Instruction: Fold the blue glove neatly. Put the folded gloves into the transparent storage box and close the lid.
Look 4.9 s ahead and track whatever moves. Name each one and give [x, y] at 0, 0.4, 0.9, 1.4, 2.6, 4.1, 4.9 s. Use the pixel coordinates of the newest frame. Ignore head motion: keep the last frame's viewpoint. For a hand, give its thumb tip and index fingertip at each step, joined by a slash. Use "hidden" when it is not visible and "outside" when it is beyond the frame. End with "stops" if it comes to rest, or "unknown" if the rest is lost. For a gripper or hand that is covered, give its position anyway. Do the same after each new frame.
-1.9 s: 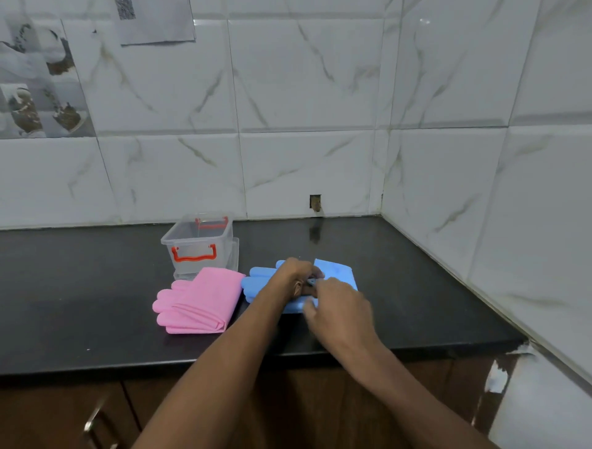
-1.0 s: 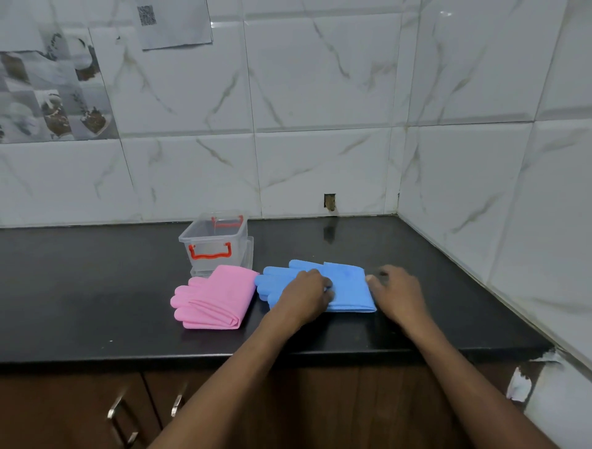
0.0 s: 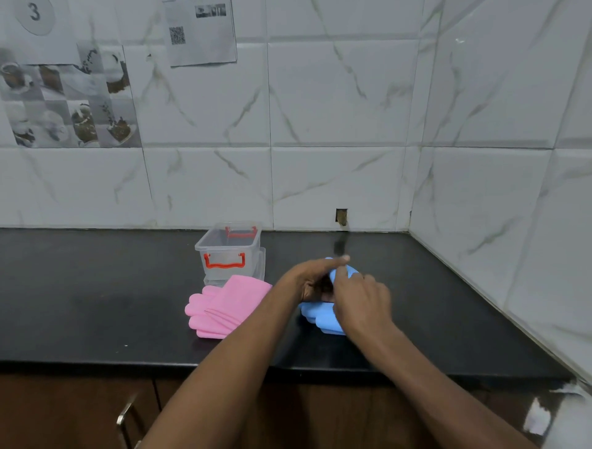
blue rubber gloves: [328, 310] [329, 298] [347, 293] [339, 302] [180, 297] [251, 287] [251, 287]
transparent storage box with red latches: [229, 252] [229, 252] [229, 252] [229, 252] [229, 252] [231, 216] [341, 272]
left hand: [351, 259]/[351, 279] [338, 274]/[322, 274] [332, 279]/[338, 277] [319, 283]/[312, 258] [224, 282]/[207, 280] [200, 226]/[209, 233] [299, 242]/[298, 260]
right hand: [345, 288]/[342, 272] [346, 318]/[344, 285] [329, 331]/[326, 312] [324, 291]/[340, 294] [240, 282]/[268, 266] [352, 288]/[355, 268] [385, 260]/[380, 247]

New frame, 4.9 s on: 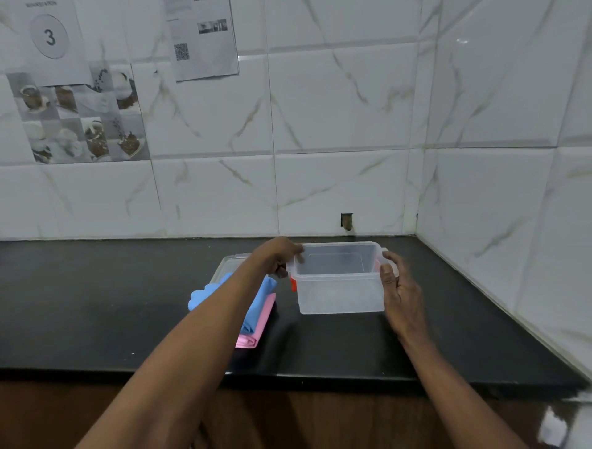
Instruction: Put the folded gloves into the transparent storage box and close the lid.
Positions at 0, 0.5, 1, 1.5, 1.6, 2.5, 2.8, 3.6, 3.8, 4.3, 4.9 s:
blue rubber gloves: [254, 305] [254, 305] [254, 305] [224, 308] [222, 307] [242, 244] [290, 236] [340, 275] [339, 294] [339, 296] [336, 304]
transparent storage box with red latches: [339, 278] [338, 283] [337, 292] stops
left hand: [301, 248]/[301, 266] [303, 247]/[294, 270] [254, 258]/[247, 263] [222, 287]/[226, 285] [221, 289]/[224, 286] [258, 250]/[254, 238] [287, 241]/[284, 224] [321, 275]/[317, 275] [323, 284]/[315, 289] [312, 280]/[325, 277] [314, 287]/[313, 283]
right hand: [385, 265]/[381, 252] [375, 269]/[373, 269] [401, 262]/[414, 258] [252, 294]/[261, 317] [239, 279]/[253, 297] [264, 248]/[272, 236] [318, 232]/[315, 232] [361, 266]/[359, 272] [355, 277]/[362, 246] [351, 283]/[340, 265] [349, 306]/[337, 277]

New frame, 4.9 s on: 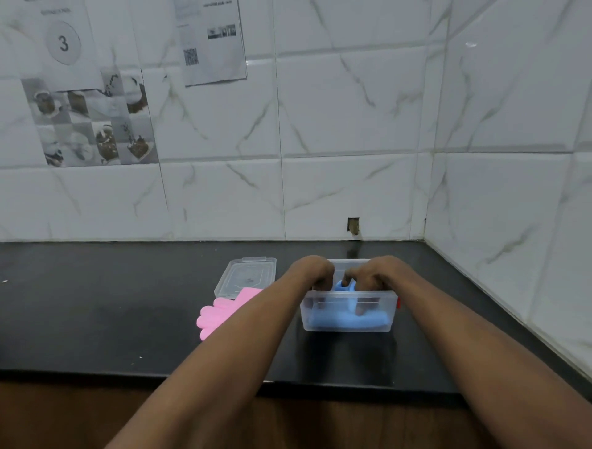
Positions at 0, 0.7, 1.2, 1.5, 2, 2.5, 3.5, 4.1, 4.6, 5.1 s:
blue rubber gloves: [345, 310] [339, 325] stops
pink rubber gloves: [222, 313] [249, 320] [243, 314] [244, 275] [302, 249] [353, 256] [346, 291] [344, 300] [338, 295] [338, 294]
left hand: [321, 292]/[321, 289] [238, 312]/[228, 305] [226, 310]/[217, 292] [207, 290]/[201, 303] [287, 263]/[283, 243] [330, 245]/[322, 245] [321, 284]/[318, 277] [317, 286]/[315, 282] [321, 274]/[319, 274] [311, 281]/[312, 283]
right hand: [358, 312]/[345, 283] [265, 310]/[269, 314] [240, 316]/[260, 301] [251, 279]/[267, 263] [329, 255]/[328, 243] [370, 249]/[375, 247] [356, 266]/[343, 262] [353, 283]/[335, 282] [347, 277]/[348, 277] [357, 293]/[352, 291]

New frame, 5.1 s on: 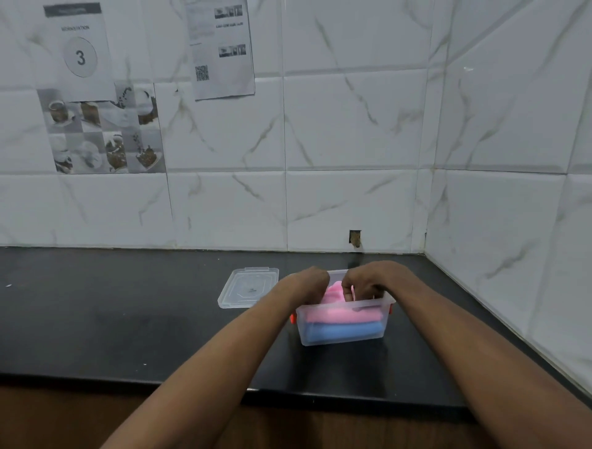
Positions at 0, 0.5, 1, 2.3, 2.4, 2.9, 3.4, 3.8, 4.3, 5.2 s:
transparent box lid: [249, 287] [249, 287] [249, 287] [256, 274] [261, 256] [347, 248] [341, 283] [341, 289] stops
left hand: [315, 292]/[315, 294] [318, 299]/[327, 285] [317, 298]/[317, 293] [243, 291]/[252, 282] [239, 271]/[251, 260] [288, 241]/[295, 233] [286, 275]/[284, 276] [287, 281]/[290, 283] [291, 277]/[298, 273] [374, 286]/[354, 267]
right hand: [359, 305]/[354, 303] [357, 304]/[343, 290] [360, 305]/[340, 295] [412, 282]/[404, 291] [412, 283]/[405, 289] [400, 237]/[395, 242] [386, 270]/[390, 284] [384, 280]/[382, 264] [381, 279]/[375, 272] [382, 275]/[378, 282]

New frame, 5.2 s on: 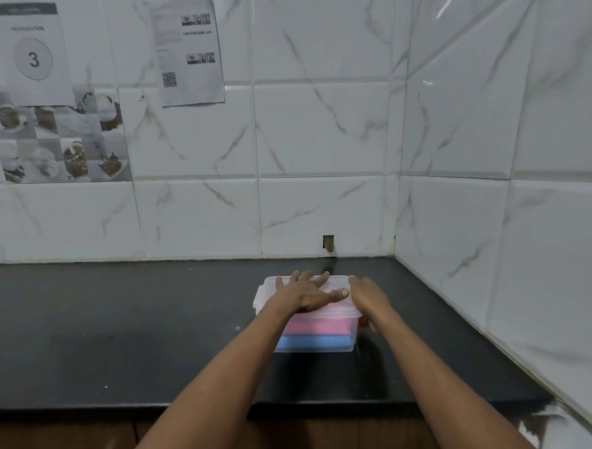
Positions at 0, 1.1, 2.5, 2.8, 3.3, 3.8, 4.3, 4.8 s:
pink rubber gloves: [316, 323] [316, 323] [316, 323] [316, 323] [316, 323] [316, 323] [316, 323] [310, 305]
transparent storage box with red latches: [314, 326] [314, 326] [314, 326] [314, 326] [314, 326] [314, 326] [311, 324] [308, 316]
left hand: [344, 289]/[326, 271] [346, 296]/[326, 272] [269, 291]/[271, 296] [265, 293]/[269, 297] [260, 294]/[271, 301] [266, 267]/[252, 264] [291, 330]/[273, 290] [284, 327]/[271, 295]
right hand: [352, 278]/[349, 285] [353, 288]/[361, 293] [294, 286]/[300, 269] [293, 287]/[299, 269] [293, 287]/[299, 269] [300, 268]/[305, 269] [341, 327]/[346, 293] [339, 318]/[340, 293]

